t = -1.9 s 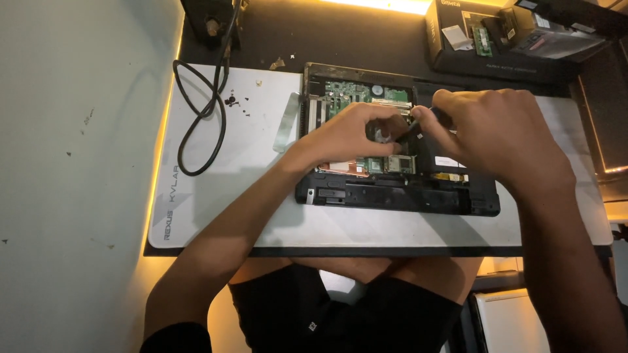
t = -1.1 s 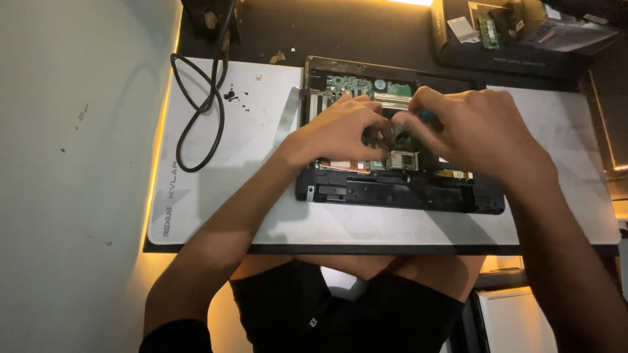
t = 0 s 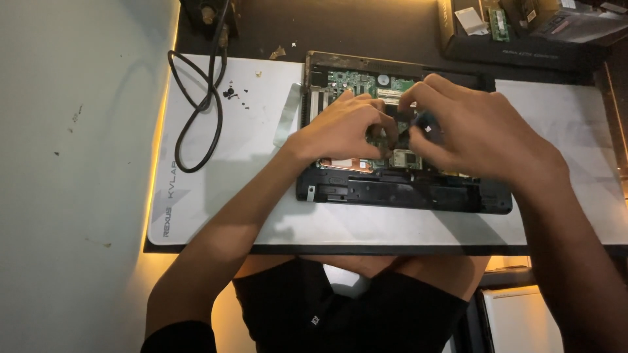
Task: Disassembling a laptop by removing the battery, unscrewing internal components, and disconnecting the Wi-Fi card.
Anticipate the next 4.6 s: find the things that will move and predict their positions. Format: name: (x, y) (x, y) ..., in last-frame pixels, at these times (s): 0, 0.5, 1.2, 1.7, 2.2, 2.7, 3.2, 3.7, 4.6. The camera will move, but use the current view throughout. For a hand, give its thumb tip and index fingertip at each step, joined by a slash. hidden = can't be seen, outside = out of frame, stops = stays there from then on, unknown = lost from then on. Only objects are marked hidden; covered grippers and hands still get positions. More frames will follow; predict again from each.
blue and black screwdriver: (424, 122) (454, 119) (464, 99) (417, 138) (403, 161) (418, 124) (407, 89) (410, 104) (409, 109)
left hand: (385, 157)/(391, 145) (388, 155)/(383, 152) (386, 151)/(379, 154) (375, 151)/(373, 146) (246, 74)/(246, 77) (379, 122)/(379, 117) (395, 173)/(391, 158) (400, 161)/(386, 155) (395, 157)/(387, 156)
right hand: (422, 131)/(415, 108) (434, 129)/(435, 117) (456, 97)/(457, 91) (431, 127)/(433, 155) (417, 152)/(410, 168) (429, 129)/(430, 141) (428, 92)/(422, 88) (426, 108)/(419, 104) (423, 110)/(420, 108)

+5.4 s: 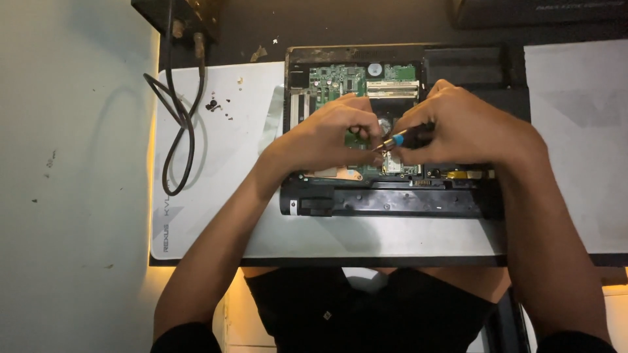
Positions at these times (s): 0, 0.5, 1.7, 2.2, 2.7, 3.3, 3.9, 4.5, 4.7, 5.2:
blue and black screwdriver: (408, 136) (395, 140) (388, 145) (399, 134) (404, 127) stops
left hand: (377, 165)/(370, 153) (376, 161)/(372, 149) (376, 165)/(372, 153) (380, 166)/(374, 157) (377, 168)/(380, 157) (382, 174)/(387, 173) (388, 169)/(390, 167) (378, 178)/(384, 178) (382, 174)/(388, 175) (378, 175)/(386, 170)
right hand: (403, 161)/(398, 146) (398, 160)/(394, 143) (400, 157)/(390, 147) (407, 155)/(401, 139) (410, 148)/(401, 124) (413, 139)/(403, 122) (414, 144)/(408, 124) stops

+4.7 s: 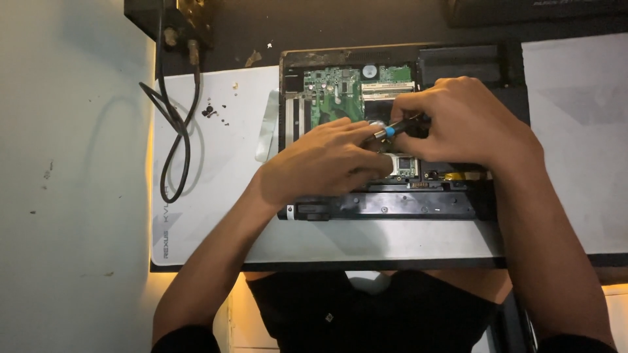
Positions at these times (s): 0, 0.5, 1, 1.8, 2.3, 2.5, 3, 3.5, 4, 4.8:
blue and black screwdriver: (404, 126) (403, 123) (404, 117) (401, 117) (419, 126) (421, 125) (412, 125) (443, 83) (421, 87) (419, 103)
small Wi-Fi card: (400, 166) (400, 166) (400, 166) (397, 165) (392, 151) (396, 147) (393, 142) (405, 98) (340, 71) (377, 107)
left hand: (377, 173)/(383, 174) (373, 174)/(381, 169) (369, 174)/(387, 145) (376, 171)/(372, 164) (380, 162)/(364, 155) (384, 157)/(373, 153) (383, 158)/(373, 160) (375, 122)/(385, 115) (326, 82)/(329, 80) (359, 123)/(371, 89)
right hand: (411, 144)/(405, 126) (408, 141)/(405, 123) (405, 134)/(409, 116) (407, 134)/(405, 112) (400, 155)/(428, 154) (405, 152)/(443, 154) (407, 151)/(424, 146) (416, 104)/(426, 108) (398, 107)/(392, 96) (393, 127)/(385, 109)

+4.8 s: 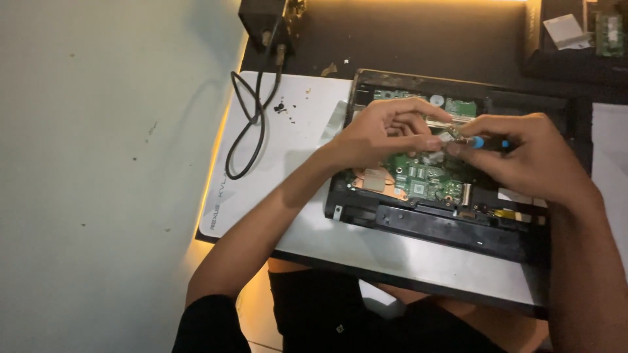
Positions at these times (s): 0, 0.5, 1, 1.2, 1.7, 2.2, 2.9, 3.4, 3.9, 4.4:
blue and black screwdriver: (491, 143) (483, 145) (511, 128) (516, 138) (508, 123) (506, 136) (480, 133) (489, 143) (488, 154) outside
small Wi-Fi card: (448, 138) (444, 130) (449, 133) (445, 133) (443, 122) (455, 128) (331, 96) (426, 126) (469, 138) outside
left hand: (434, 148)/(449, 121) (430, 132)/(447, 111) (437, 144)/(428, 136) (433, 145)/(448, 123) (433, 143)/(437, 109) (438, 146)/(448, 116) (333, 74)/(342, 70) (420, 102)/(414, 91) (447, 116)/(438, 106) (440, 120)/(439, 123)
right hand: (458, 160)/(454, 143) (483, 156)/(455, 118) (472, 139)/(475, 126) (468, 148)/(466, 125) (476, 139)/(474, 109) (470, 148)/(467, 137) (477, 148)/(467, 125) (455, 153)/(451, 152) (452, 165)/(449, 162) outside

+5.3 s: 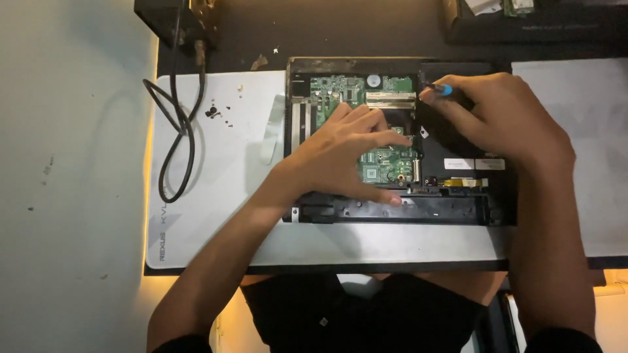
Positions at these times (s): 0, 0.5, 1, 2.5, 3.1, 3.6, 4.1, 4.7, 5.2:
blue and black screwdriver: (455, 94) (442, 99) (452, 94) (445, 82) (409, 119) (548, 42) (540, 112) (548, 137) (548, 137)
translucent plastic strip: (273, 129) (273, 129) (273, 129) (273, 129) (273, 129) (273, 129) (273, 129) (273, 129) (241, 130)
left hand: (396, 204)/(408, 144) (399, 170)/(382, 162) (385, 118)/(389, 122) (283, 88)/(272, 96) (358, 122)/(356, 109) (306, 86)/(296, 58) (295, 74)/(286, 57) (264, 93)/(271, 70) (237, 82)/(254, 73)
right hand: (433, 102)/(436, 97) (436, 109)/(429, 90) (444, 104)/(438, 86) (432, 86)/(450, 73) (398, 132)/(405, 117) (532, 41)/(541, 53) (532, 103)/(544, 83) (512, 66)/(517, 55) (496, 64)/(518, 69)

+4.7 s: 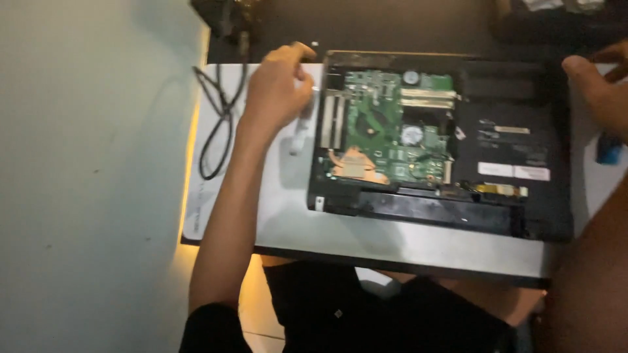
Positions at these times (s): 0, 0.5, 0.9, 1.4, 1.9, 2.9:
translucent plastic strip: (300, 132) (274, 114) (275, 97) (277, 80) stops
left hand: (302, 80)/(310, 58) (277, 69)/(293, 60) (335, 74)/(310, 78) (347, 79)/(315, 73) (348, 79)/(313, 68) (355, 42)/(323, 14)
right hand: (573, 61)/(581, 49) (553, 58)/(581, 65) (517, 80)/(569, 117) (507, 84)/(569, 112) (519, 85)/(563, 112) (516, 86)/(562, 109)

